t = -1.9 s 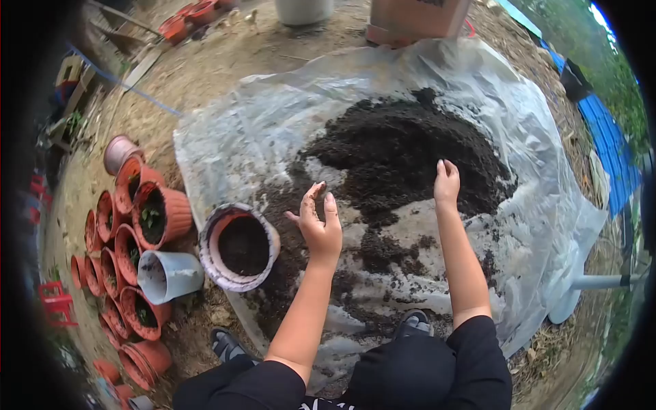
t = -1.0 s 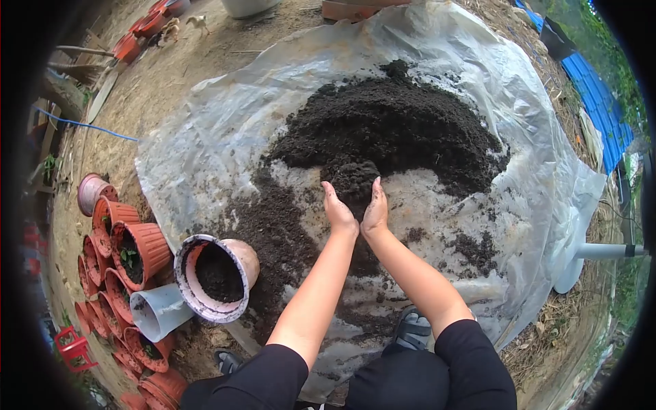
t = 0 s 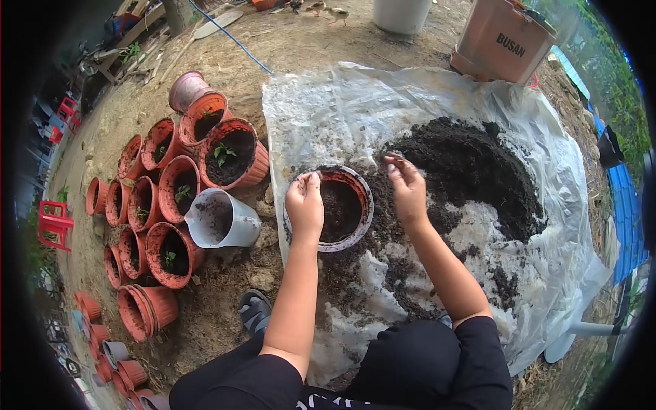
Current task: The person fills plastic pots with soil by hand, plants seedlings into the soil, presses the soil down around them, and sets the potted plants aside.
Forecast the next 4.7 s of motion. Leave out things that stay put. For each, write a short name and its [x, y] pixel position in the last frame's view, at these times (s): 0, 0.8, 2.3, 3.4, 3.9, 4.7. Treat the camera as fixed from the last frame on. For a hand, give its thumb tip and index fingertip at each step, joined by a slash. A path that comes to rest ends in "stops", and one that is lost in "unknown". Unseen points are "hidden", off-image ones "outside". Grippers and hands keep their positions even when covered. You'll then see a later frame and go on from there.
green seedling: hidden hidden hidden hidden [210, 228] [262, 222]
left hand: [312, 175]/[316, 173] [226, 217]/[229, 208] [241, 246]/[242, 237] [236, 227]/[237, 223] [200, 203]/[212, 214] [269, 237]/[267, 194]
right hand: [391, 168]/[388, 158] [334, 222]/[324, 210] unknown

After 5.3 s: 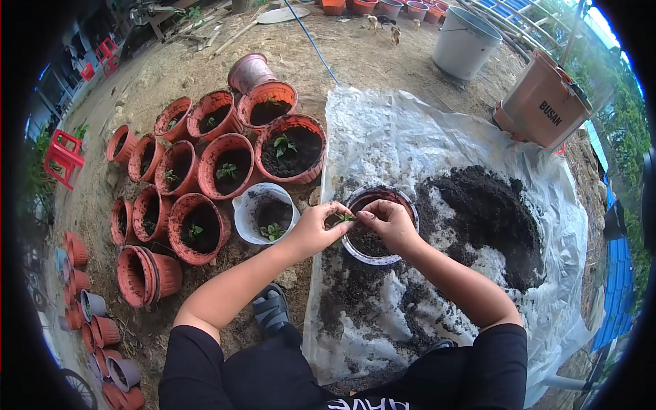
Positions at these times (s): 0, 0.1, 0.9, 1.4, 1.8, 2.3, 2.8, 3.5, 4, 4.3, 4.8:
pale purple plastic pot: [377, 227] [377, 227] [377, 227] [377, 227] [377, 227] [377, 227] [377, 227] [377, 227] [379, 226] [379, 219] [145, 241]
green seedling: [342, 217] [341, 215] [383, 207] [378, 212] [375, 214] [374, 215] [370, 221] [367, 224] [362, 222] stops
left hand: [346, 225]/[348, 219] [346, 222]/[348, 217] [383, 214]/[378, 208] [375, 215]/[374, 208] [365, 215]/[366, 210] [369, 216]/[367, 211] [372, 212]/[370, 206] [369, 207]/[370, 199] [354, 229]/[344, 217] [346, 221]/[345, 214] [125, 285]/[126, 271]
right hand: [360, 214]/[360, 217] [362, 215]/[362, 218] [432, 229]/[434, 230] [411, 231]/[409, 222] [390, 253]/[389, 254] [383, 246]/[377, 238] [381, 246]/[372, 235] [387, 247]/[378, 239] [417, 222]/[422, 211] [412, 215]/[412, 212] [344, 196]/[339, 173]

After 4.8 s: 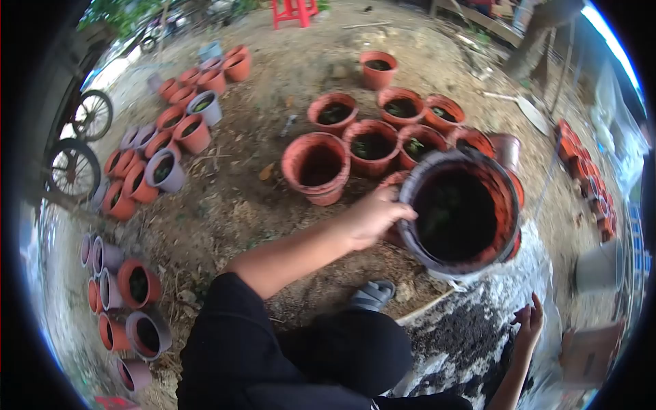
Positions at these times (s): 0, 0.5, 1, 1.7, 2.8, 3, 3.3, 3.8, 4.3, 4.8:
pale purple plastic pot: [459, 213] [219, 168] [234, 202] [228, 196] hidden hidden hidden hidden hidden hidden
orange plastic pot: [317, 165] [317, 165] [317, 165] [315, 163] [368, 140] [482, 217] [506, 346] [492, 350] stops
left hand: [414, 212]/[420, 203] [208, 190]/[209, 185] [225, 219]/[224, 217] [292, 164]/[283, 160] [328, 110]/[326, 112] [459, 167]/[458, 163] [514, 315]/[514, 312] [511, 338]/[518, 318] [530, 381]/[536, 366] [524, 373]/[519, 376]
right hand: [527, 307]/[532, 294] [492, 300]/[496, 290] [494, 329]/[500, 321] [490, 332]/[494, 328] [515, 348]/[522, 341] [527, 368]/[535, 361] outside/[521, 409] outside [516, 408]/outside [518, 400]/[520, 392]

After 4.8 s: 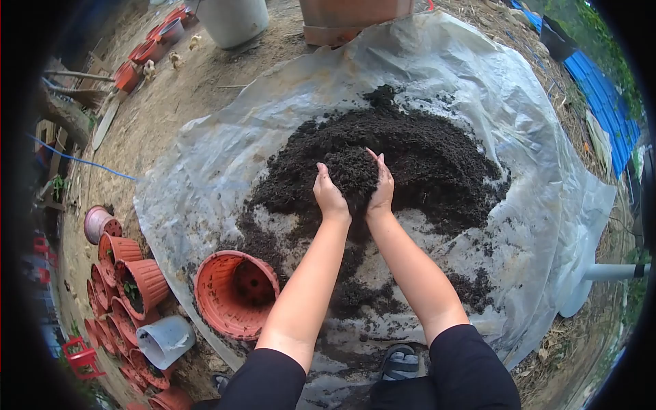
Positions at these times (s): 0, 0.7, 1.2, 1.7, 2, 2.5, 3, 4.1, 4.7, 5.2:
left hand: [315, 164]/[331, 160] [188, 283]/[200, 265] [186, 268]/[194, 259] [322, 200]/[286, 193] [319, 204]/[298, 197] [291, 222]/[307, 208] [183, 288]/[181, 267] [372, 301]/[363, 275] [315, 258]/[315, 237] [246, 266]/[268, 245]
right hand: [384, 155]/[367, 149] [241, 244]/[228, 243] [223, 268]/[216, 265] [409, 172]/[424, 155] [382, 183]/[380, 172] [359, 204]/[345, 201] [241, 241]/[230, 241] [391, 209]/[393, 196] [338, 244]/[329, 237] [314, 230]/[282, 235]

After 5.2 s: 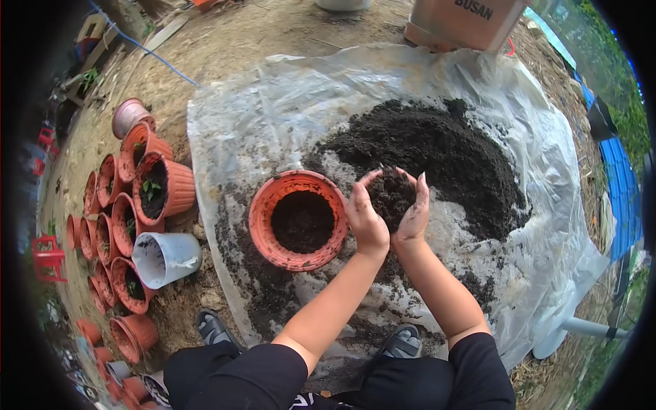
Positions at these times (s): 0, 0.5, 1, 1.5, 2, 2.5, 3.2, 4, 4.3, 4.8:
yellow leaf: hidden hidden hidden hidden [392, 162] [302, 159] [305, 192] [235, 188] hidden hidden
left hand: [353, 185]/[376, 175] [254, 197]/[273, 191] [413, 156]/[395, 143] [404, 154]/[386, 146] [398, 167]/[406, 171] [282, 200]/[287, 183] [301, 208]/[287, 196] [218, 201]/[212, 197] [259, 182]/[246, 172] [398, 170]/[374, 160]
right hand: [423, 176]/[394, 170] [333, 173]/[291, 178] [507, 188]/[509, 185] [472, 189]/[471, 187] [446, 180]/[441, 173] [360, 170]/[339, 166] [403, 175]/[374, 173] [411, 178]/[383, 174] [436, 181]/[421, 171] [509, 202]/[514, 201]

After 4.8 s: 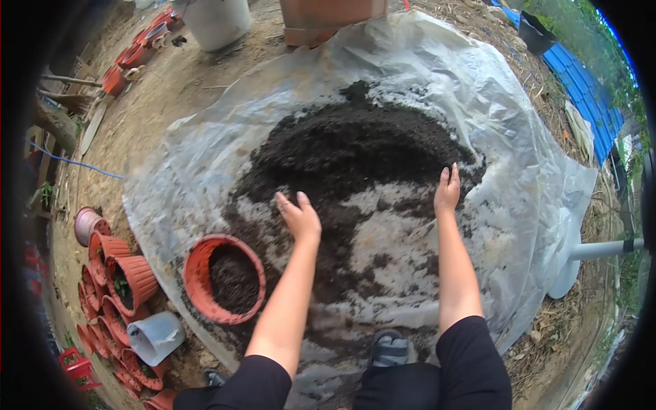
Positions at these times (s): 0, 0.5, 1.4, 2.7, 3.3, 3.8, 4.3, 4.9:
left hand: [301, 192]/[276, 191] [312, 170]/[320, 172] [177, 288]/[181, 272] [173, 338]/[168, 327] [204, 293]/[200, 281] [199, 297]/[197, 286] [200, 296]/[194, 285] [201, 302]/[200, 291]
right hand: [445, 168]/[454, 163] [364, 171]/[365, 167] [212, 239]/[207, 241] [217, 276]/[207, 268] [220, 300]/[199, 280] [205, 284]/[199, 272] [221, 306]/[210, 291] [213, 305]/[205, 294]

